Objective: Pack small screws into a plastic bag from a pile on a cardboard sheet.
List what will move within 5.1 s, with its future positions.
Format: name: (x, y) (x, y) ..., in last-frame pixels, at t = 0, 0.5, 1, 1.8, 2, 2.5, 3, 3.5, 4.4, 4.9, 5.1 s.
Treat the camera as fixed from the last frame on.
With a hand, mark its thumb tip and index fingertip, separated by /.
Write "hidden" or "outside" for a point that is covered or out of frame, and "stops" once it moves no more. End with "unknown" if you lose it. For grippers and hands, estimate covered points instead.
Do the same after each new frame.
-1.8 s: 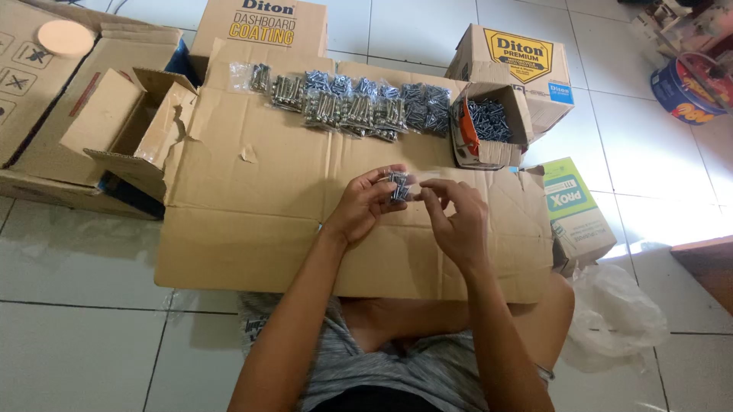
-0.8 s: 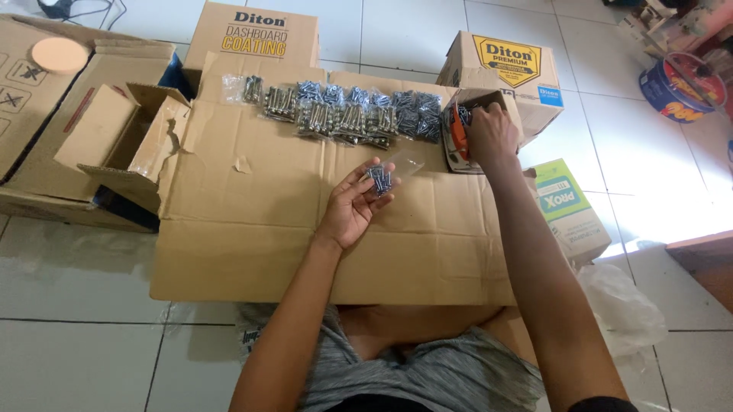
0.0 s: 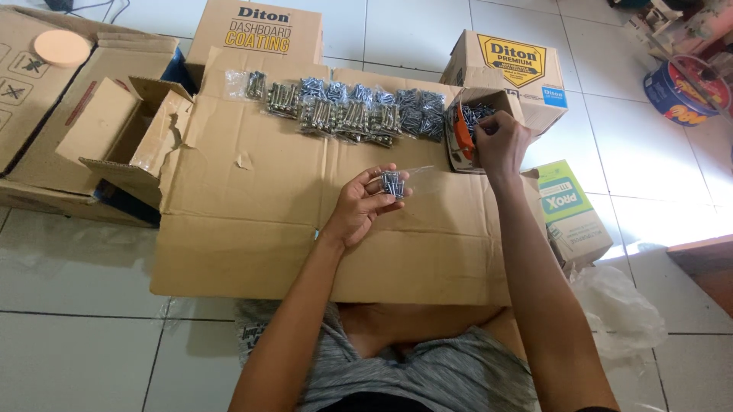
small dark metal screw: hidden (479, 127) (443, 180) (425, 192) (415, 195) hidden hidden hidden hidden hidden hidden
right hand: (477, 129)/(481, 127) (485, 122)/(486, 116) (450, 178)/(449, 172) (436, 189)/(431, 186) (425, 200)/(419, 190) (416, 196)/(410, 189) (415, 195)/(407, 187) (405, 204)/(405, 197) (407, 206)/(408, 213) (416, 211)/(405, 203) (412, 215)/(405, 197)

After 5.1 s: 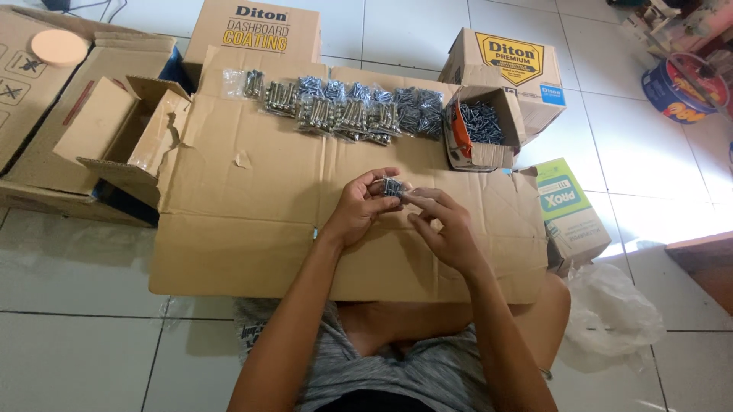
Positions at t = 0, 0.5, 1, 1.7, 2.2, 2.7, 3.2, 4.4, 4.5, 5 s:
small clear plastic bag of screws: (394, 188) (393, 185) (394, 188) (393, 188) (392, 191) (395, 188) (383, 174) (390, 179) stops
small dark metal screw: hidden hidden hidden hidden hidden hidden hidden (477, 119) (478, 129) (440, 175)
left hand: (399, 203)/(396, 171) (396, 194)/(398, 170) (388, 184)/(396, 170) (390, 187)/(397, 170) (387, 185)/(396, 176) (392, 187)/(400, 171) (377, 179)/(378, 157) (392, 197)/(386, 163) (392, 197)/(386, 163) (395, 203)/(392, 167)
right hand: (409, 213)/(403, 195) (418, 201)/(406, 197) (411, 195)/(402, 186) (407, 185)/(401, 185) (408, 193)/(399, 187) (412, 186)/(408, 187) (481, 115)/(482, 106) (474, 124)/(480, 115) (472, 132)/(482, 125) (444, 178)/(442, 169)

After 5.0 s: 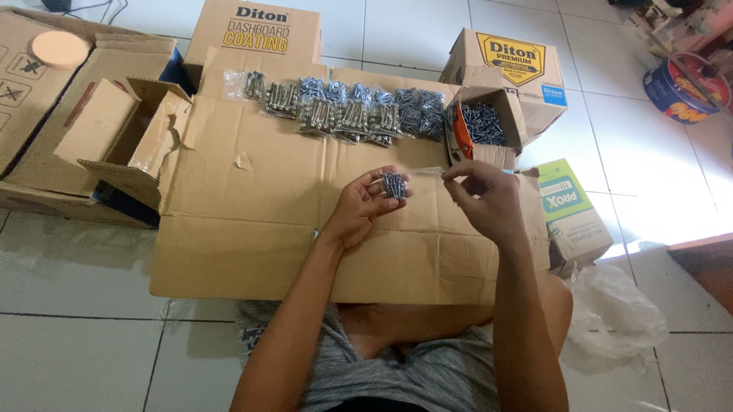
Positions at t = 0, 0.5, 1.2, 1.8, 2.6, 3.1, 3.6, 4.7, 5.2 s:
small clear plastic bag of screws: (396, 184) (396, 187) (396, 187) (398, 193) (380, 169) (382, 171) (392, 178) (395, 183) (397, 183)
small dark metal screw: hidden hidden hidden hidden hidden hidden (481, 147) (439, 175) hidden
left hand: (398, 205)/(394, 169) (398, 205)/(397, 169) (395, 197)/(400, 170) (394, 197)/(402, 173) (372, 175)/(374, 161) (376, 177)/(376, 159) (390, 186)/(391, 165) (394, 190)/(395, 170) (393, 190)/(395, 171)
right hand: (447, 180)/(445, 172) (419, 202)/(404, 183) (412, 192)/(403, 192) (410, 193)/(411, 201) (485, 126)/(490, 116) (480, 130)/(482, 126) (483, 150)/(491, 146) (444, 178)/(444, 177) (432, 193)/(419, 180)

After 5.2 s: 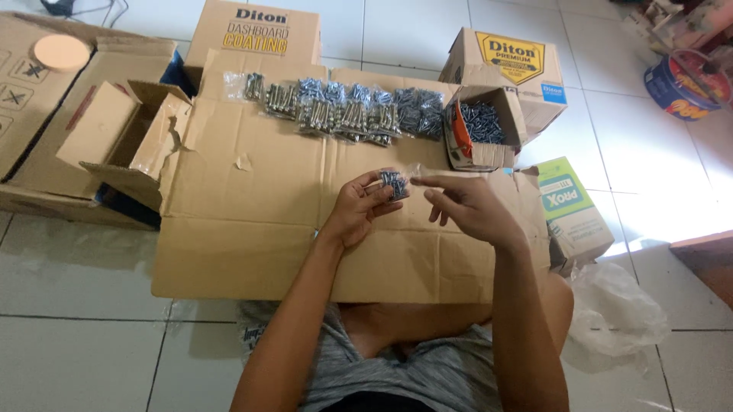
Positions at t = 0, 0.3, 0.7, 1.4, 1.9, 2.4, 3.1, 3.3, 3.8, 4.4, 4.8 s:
right hand: (429, 193)/(416, 180) (423, 190)/(424, 179) (418, 196)/(413, 183) (411, 198)/(403, 188) (408, 196)/(405, 192) (410, 207)/(404, 200) (404, 201)/(405, 196) (403, 200)/(399, 195) (415, 195)/(408, 192) (479, 130)/(480, 119) (478, 135)/(474, 130)

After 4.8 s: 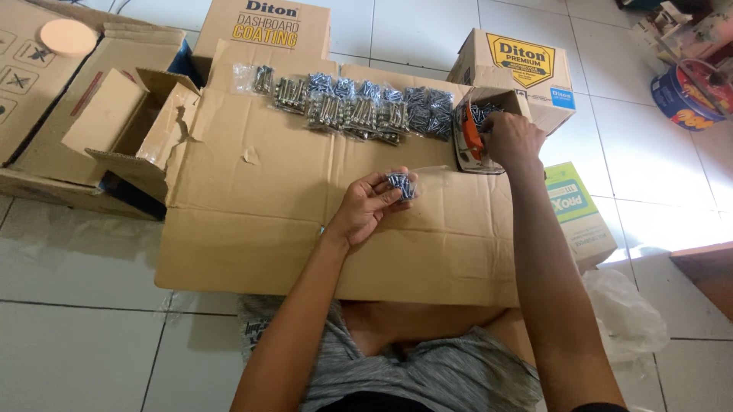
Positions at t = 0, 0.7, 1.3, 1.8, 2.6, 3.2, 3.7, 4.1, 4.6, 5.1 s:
small dark metal screw: hidden (459, 181) (415, 176) hidden hidden hidden hidden hidden hidden hidden
right hand: (487, 138)/(483, 132) (460, 187)/(460, 175) (413, 178)/(421, 175) (412, 185)/(409, 177) (411, 183)/(413, 174) (410, 183)/(416, 172) (410, 185)/(413, 181) (415, 192)/(419, 184) (414, 195)/(420, 186) (413, 200)/(417, 189)

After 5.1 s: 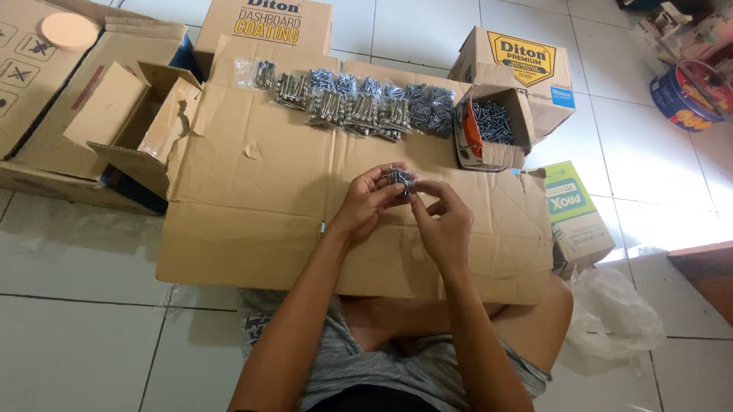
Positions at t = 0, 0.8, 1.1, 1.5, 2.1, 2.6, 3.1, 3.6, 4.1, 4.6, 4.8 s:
small dark metal screw: hidden hidden hidden hidden (498, 126) (431, 176) hidden hidden hidden hidden hidden
left hand: (404, 186)/(405, 164) (401, 183)/(406, 170) (394, 176)/(402, 166) (399, 183)/(399, 162) (403, 188)/(403, 164) (404, 191)/(404, 165) (398, 190)/(405, 163) (402, 187)/(407, 164) stops
right hand: (414, 195)/(418, 184) (423, 183)/(418, 179) (452, 171)/(447, 168) (485, 137)/(492, 135) (497, 128)/(503, 127) (435, 182)/(429, 171) (414, 190)/(406, 178) (416, 183)/(408, 174) (417, 189)/(409, 176) (423, 178)/(419, 179) (419, 181)/(429, 188)

